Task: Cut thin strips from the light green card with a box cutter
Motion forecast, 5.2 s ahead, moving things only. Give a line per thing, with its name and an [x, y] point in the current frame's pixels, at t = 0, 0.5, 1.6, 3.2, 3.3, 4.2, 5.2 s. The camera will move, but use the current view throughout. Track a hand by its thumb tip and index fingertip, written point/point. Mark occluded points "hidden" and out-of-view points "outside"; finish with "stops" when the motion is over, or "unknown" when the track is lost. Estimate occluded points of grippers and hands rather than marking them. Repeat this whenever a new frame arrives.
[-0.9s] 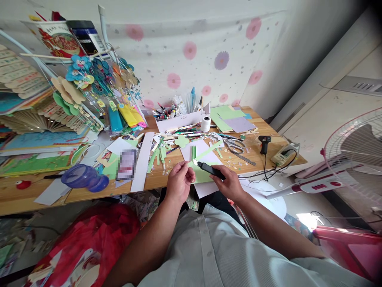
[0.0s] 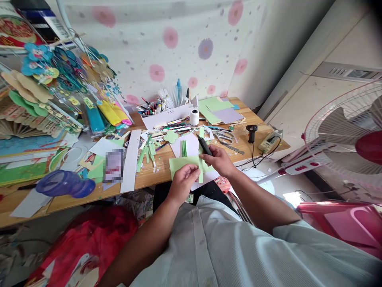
black handheld rotary tool: [206, 147] [203, 162] [197, 169] [200, 165] [200, 163] [201, 162] [215, 146]
thin light green card strips: [201, 162] [171, 157] [161, 163] [172, 162] [177, 167] [181, 157] [188, 161]
left hand: [201, 170]/[200, 170] [183, 158]/[180, 163] [181, 160]/[180, 160] [180, 162]/[178, 158] [181, 164]/[179, 159] [186, 167]/[187, 166] [189, 173]/[189, 174]
right hand: [199, 156]/[205, 156] [202, 167]/[202, 164] [196, 175]/[197, 169] [200, 171]/[200, 163] [201, 169]/[200, 162] [205, 166]/[201, 158] [216, 150]/[214, 142]

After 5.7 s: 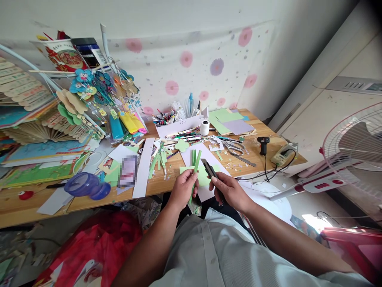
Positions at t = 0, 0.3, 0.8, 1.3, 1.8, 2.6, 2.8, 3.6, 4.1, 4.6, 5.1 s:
black handheld rotary tool: [211, 173] [209, 176] [206, 177] [205, 182] [205, 189] [204, 193] [203, 193] [204, 195] stops
thin light green card strips: [196, 167] [196, 167] [195, 166] [193, 175] [193, 178] [192, 179] [192, 178] [192, 178] [191, 177] [189, 175] [188, 174]
left hand: [199, 172]/[200, 174] [198, 173]/[199, 174] [196, 172]/[198, 174] [198, 173]/[197, 176] [200, 172]/[196, 176] [198, 170]/[196, 173] [198, 169]/[195, 172] [197, 168]/[195, 171] [196, 167]/[194, 171] [193, 165]/[191, 168] [193, 164]/[191, 166]
right hand: [211, 178]/[211, 186] [208, 180]/[211, 189] [206, 182]/[209, 190] [205, 187]/[209, 194] [205, 192]/[212, 200] [205, 197]/[212, 205] [205, 198]/[212, 206] stops

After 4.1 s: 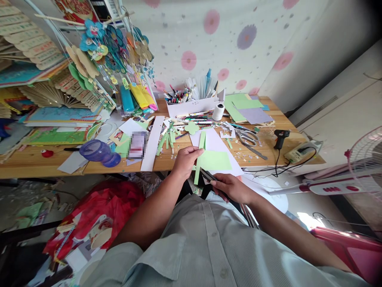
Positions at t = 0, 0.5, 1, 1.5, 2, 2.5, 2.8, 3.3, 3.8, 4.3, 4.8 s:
black handheld rotary tool: [209, 178] [209, 179] [209, 179] [210, 178] [209, 178] [209, 180] [209, 177] [212, 170] [215, 168] stops
thin light green card strips: [199, 159] [197, 156] [197, 155] [196, 154] [196, 154] [189, 152] [178, 154] [178, 151] [181, 155] stops
left hand: [206, 149]/[203, 153] [203, 146]/[199, 150] [203, 146]/[200, 148] [203, 145]/[199, 148] [200, 144]/[197, 147] [185, 136]/[189, 147] [183, 139]/[185, 148] [181, 139]/[191, 143] [202, 152]/[196, 150] [201, 152]/[199, 152] [202, 153]/[199, 151]
right hand: [210, 181]/[217, 190] [210, 182]/[213, 190] [210, 182]/[215, 190] [209, 182]/[215, 189] [209, 182]/[217, 190] [207, 184]/[205, 175] [206, 181]/[206, 174] [211, 176]/[210, 168] [213, 173]/[214, 164] [215, 174]/[216, 166] [215, 176]/[214, 166]

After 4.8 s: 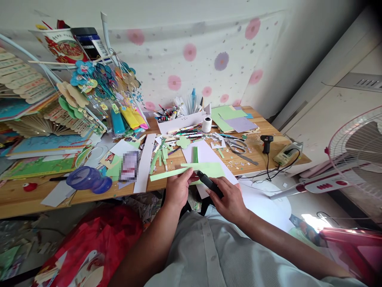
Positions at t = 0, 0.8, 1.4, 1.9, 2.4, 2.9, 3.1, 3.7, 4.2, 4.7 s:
black handheld rotary tool: [210, 183] [213, 183] [215, 183] [215, 183] [223, 178] [232, 171] [231, 172] [210, 184] [208, 182] [207, 182]
thin light green card strips: [173, 173] [172, 174] [172, 174] [172, 174] [171, 177] [183, 178] [181, 178] [173, 169] [174, 170] [172, 173]
left hand: [194, 168]/[191, 167] [195, 169]/[193, 167] [195, 169]/[193, 168] [196, 168]/[194, 169] [194, 171]/[192, 171] [202, 176]/[200, 174] [205, 177]/[204, 175] [189, 164]/[190, 167] [190, 164]/[190, 167] [195, 167]/[193, 168]

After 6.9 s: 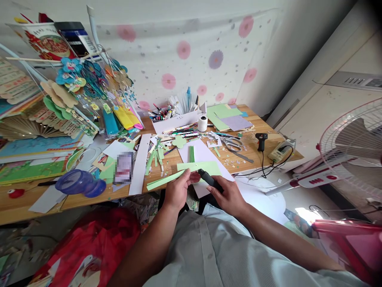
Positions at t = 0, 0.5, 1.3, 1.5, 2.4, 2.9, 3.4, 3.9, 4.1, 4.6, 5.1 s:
black handheld rotary tool: [209, 180] [209, 180] [214, 182] [214, 183] [212, 187] [212, 187] [214, 188] [214, 188] [214, 188] [215, 187] [217, 175]
thin light green card strips: [169, 179] [168, 171] [170, 166] [171, 167] [183, 161] [184, 163] [187, 162] [190, 165] [191, 165] [193, 169] [197, 169]
left hand: [191, 168]/[195, 169] [189, 168]/[189, 167] [186, 168]/[184, 167] [181, 167]/[181, 167] [196, 172]/[196, 169] [200, 176]/[197, 179] [202, 183]/[199, 187] [203, 185]/[197, 192] [202, 185]/[197, 192] [204, 191]/[197, 197] [208, 192]/[202, 198]
right hand: [209, 187]/[208, 181] [209, 188]/[208, 180] [214, 189]/[213, 183] [214, 190]/[212, 183] [212, 195]/[210, 188] [212, 194]/[210, 188] [215, 195]/[212, 189] [215, 194]/[212, 189] [215, 195]/[212, 190] [216, 191]/[214, 188] [209, 185]/[214, 184]

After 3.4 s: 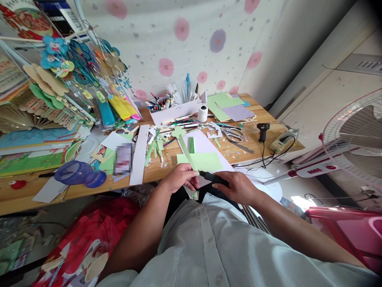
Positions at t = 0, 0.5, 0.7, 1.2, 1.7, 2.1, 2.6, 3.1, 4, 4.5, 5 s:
black handheld rotary tool: [213, 178] [213, 178] [213, 178] [215, 177] [217, 165] [214, 165] [215, 167] [216, 168] [230, 162] [227, 165] [218, 172]
thin light green card strips: [186, 152] [190, 155] [190, 156] [192, 159] [196, 160] [198, 163] [193, 165] [193, 166] [191, 164] [193, 166] [192, 168]
single light green card strip: hidden hidden hidden hidden hidden hidden hidden [195, 163] [205, 154] [199, 155] [195, 165]
left hand: [202, 173]/[198, 177] [202, 175]/[196, 182] [202, 175]/[196, 182] [203, 181]/[196, 186] [207, 181]/[202, 188] [207, 179]/[208, 178] [197, 162]/[197, 164] [196, 161]/[192, 166] [197, 161]/[192, 164] [196, 164]/[193, 164] [196, 164]/[196, 165]
right hand: [215, 184]/[212, 179] [214, 184]/[212, 179] [214, 184]/[211, 180] [216, 181]/[214, 178] [209, 175]/[214, 174] [204, 178]/[211, 174] [206, 176]/[210, 175] [205, 177]/[212, 176] [216, 167]/[221, 164] [214, 170]/[218, 168] [207, 180]/[210, 178]

